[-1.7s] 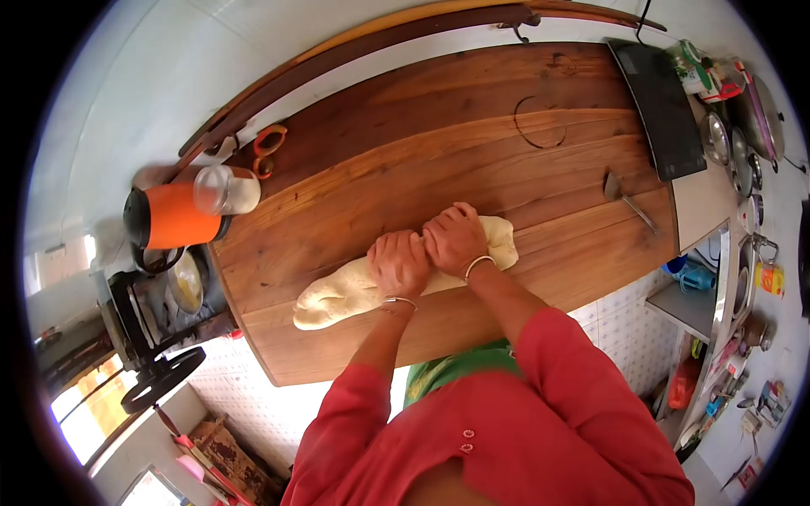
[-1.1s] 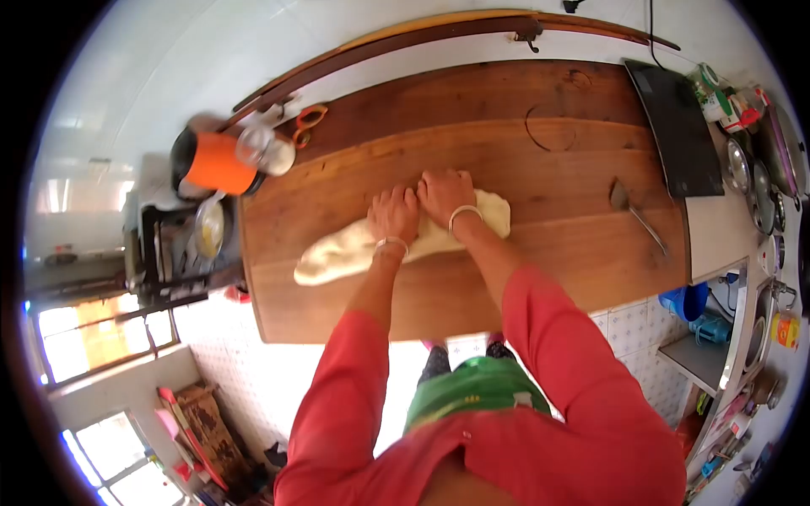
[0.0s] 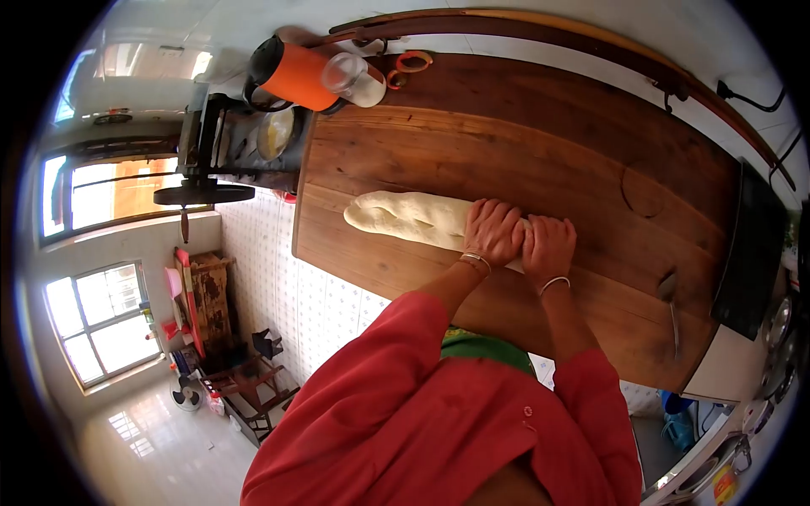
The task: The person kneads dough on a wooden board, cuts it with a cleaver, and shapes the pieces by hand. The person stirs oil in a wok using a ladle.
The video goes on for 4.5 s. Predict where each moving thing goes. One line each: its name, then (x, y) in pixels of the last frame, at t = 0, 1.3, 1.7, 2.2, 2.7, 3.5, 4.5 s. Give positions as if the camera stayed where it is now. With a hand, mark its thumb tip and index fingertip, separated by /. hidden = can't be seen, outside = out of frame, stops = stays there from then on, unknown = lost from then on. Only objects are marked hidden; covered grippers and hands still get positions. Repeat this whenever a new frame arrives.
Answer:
pale dough: (453, 224) (447, 248) (440, 252) (444, 221) (446, 213) (427, 262) (414, 208)
left hand: (520, 223)/(518, 209) (472, 219)/(470, 220) (456, 255)/(450, 234) (459, 197)/(460, 194) (458, 176)/(457, 180) (407, 245)/(409, 237) (408, 178)/(409, 176)
right hand: (528, 232)/(531, 216) (500, 242)/(508, 245) (467, 267)/(467, 250) (475, 200)/(477, 200) (481, 178)/(488, 186) (414, 260)/(416, 251) (425, 181)/(427, 177)

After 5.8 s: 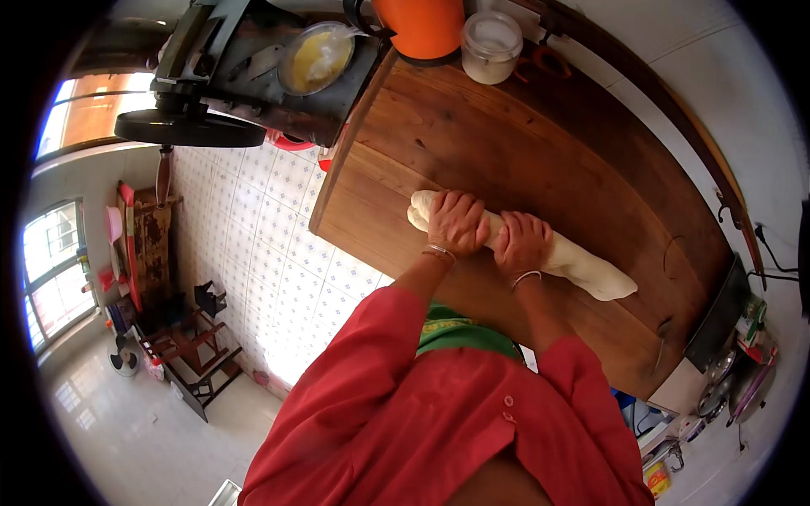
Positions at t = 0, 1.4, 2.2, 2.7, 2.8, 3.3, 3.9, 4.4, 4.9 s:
pale dough: (521, 242) (519, 242) (529, 223) (543, 219) (550, 223) (597, 261) (595, 238) (595, 228) (588, 259)
left hand: (486, 217)/(481, 203) (492, 187)/(478, 192) (444, 177)/(443, 198) (439, 138)/(479, 143) (457, 138)/(492, 154) (620, 247)/(616, 232) (614, 219)/(612, 202) (624, 197)/(618, 192) (601, 221)/(587, 220)
right hand: (503, 226)/(505, 212) (505, 199)/(506, 215) (492, 186)/(493, 184) (501, 164)/(501, 166) (502, 165)/(503, 165) (621, 242)/(611, 235) (619, 219)/(611, 215) (631, 198)/(614, 202) (626, 235)/(603, 239)

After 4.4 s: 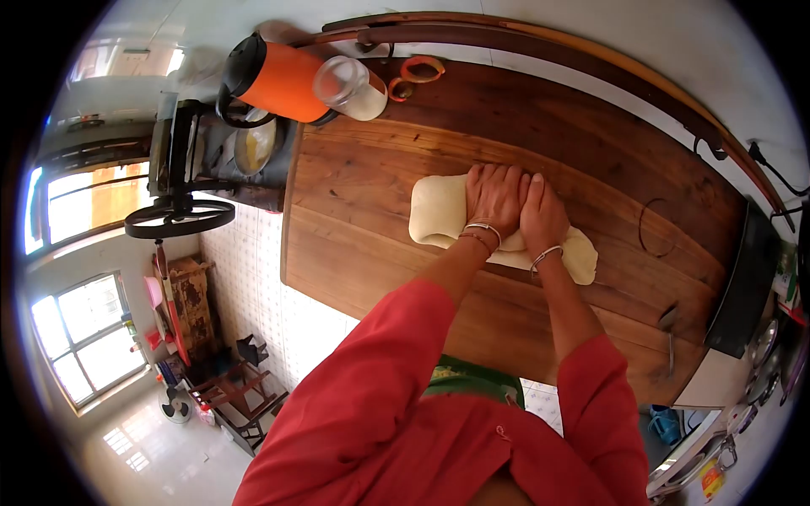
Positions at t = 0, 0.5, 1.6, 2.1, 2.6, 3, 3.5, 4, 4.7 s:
pale dough: (501, 226) (494, 265) (484, 234) (433, 302) (438, 290) (447, 284) (418, 343) (435, 302) (440, 279)
left hand: (525, 179)/(521, 175) (484, 219)/(478, 222) (466, 206)/(462, 199) (424, 277)/(421, 257) (433, 254)/(428, 240) (437, 241)/(431, 228) (384, 329)/(383, 311) (403, 282)/(406, 264) (415, 233)/(418, 226)
right hand: (538, 177)/(529, 189) (523, 226)/(514, 237) (500, 208)/(505, 212) (451, 280)/(454, 270) (458, 261)/(461, 254) (467, 244)/(472, 242) (399, 335)/(406, 322) (416, 290)/(425, 271) (432, 239)/(438, 229)

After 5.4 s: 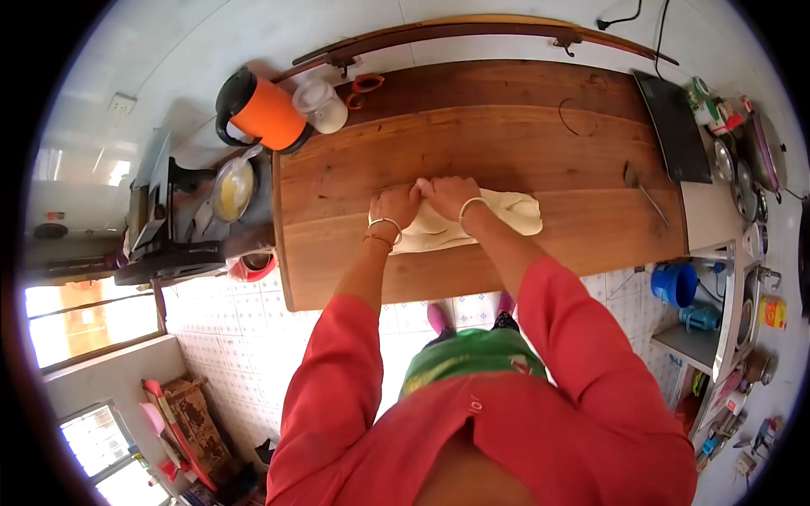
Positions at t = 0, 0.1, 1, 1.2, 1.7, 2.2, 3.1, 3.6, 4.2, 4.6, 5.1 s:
pale dough: (456, 221) (455, 232) (452, 204) (453, 199) (456, 197) (459, 231) (467, 197) (470, 188) (472, 215) (468, 223) (457, 199)
left hand: (417, 185)/(414, 196) (429, 194)/(423, 202) (448, 187)/(445, 177) (445, 174)/(444, 169) (444, 156)/(439, 159) (479, 208)/(465, 216) (480, 178)/(472, 172) (477, 155)/(468, 152) (485, 180)/(473, 196) (498, 208)/(495, 202) (484, 166)/(481, 170)
right hand: (427, 189)/(433, 193) (439, 194)/(442, 203) (452, 184)/(453, 185) (451, 172)/(453, 176) (451, 152)/(454, 162) (478, 198)/(485, 211) (489, 185)/(489, 180) (487, 163)/(487, 164) (504, 189)/(506, 195) (534, 194)/(528, 211) (518, 181)/(517, 194)

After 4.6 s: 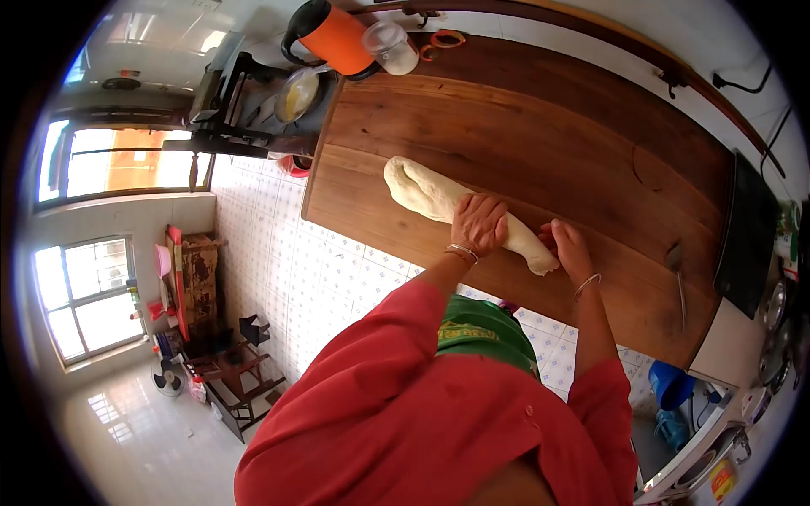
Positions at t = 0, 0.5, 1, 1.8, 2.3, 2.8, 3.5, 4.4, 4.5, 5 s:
pale dough: (471, 215) (475, 186) (470, 174) (435, 153) (446, 141) (451, 138) (430, 174) (450, 135) stops
left hand: (504, 216)/(504, 208) (515, 168)/(511, 169) (509, 132)/(515, 138) (435, 140)/(447, 126) (450, 114)/(457, 110) (452, 87)/(462, 93) (411, 159)/(420, 148) (429, 112)/(430, 106) (430, 110)/(431, 105) (429, 87)/(431, 86)
right hand: (554, 220)/(542, 233) (548, 198)/(541, 210) (564, 150)/(535, 137) (434, 153)/(442, 136) (448, 130)/(454, 120) (454, 108)/(459, 99) (409, 162)/(413, 158) (435, 114)/(438, 107) (437, 111)/(439, 105) (440, 85)/(447, 88)

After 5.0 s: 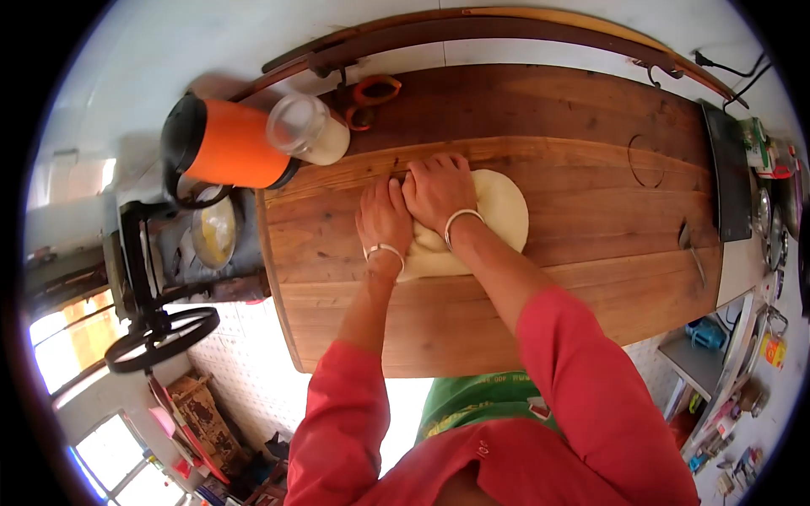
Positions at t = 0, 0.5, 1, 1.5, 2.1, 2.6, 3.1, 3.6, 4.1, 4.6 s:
pale dough: (449, 228) (471, 310) (462, 274) (458, 249) (448, 231) (444, 222) (449, 305) (450, 271) (442, 238) (443, 219)
left hand: (393, 177)/(388, 171) (479, 287)/(469, 279) (479, 274)/(461, 246) (458, 218)/(448, 199) (443, 182)/(439, 178) (431, 152)/(429, 155) (428, 293)/(420, 277) (443, 299)/(424, 268) (429, 230)/(419, 206) (422, 190)/(419, 182)
right hand: (409, 171)/(415, 169) (495, 290)/(492, 276) (489, 275)/(483, 247) (473, 216)/(465, 195) (460, 172)/(459, 171) (459, 147)/(459, 149) (447, 311)/(448, 286) (454, 300)/(450, 274) (445, 234)/(443, 203) (438, 194)/(437, 174)

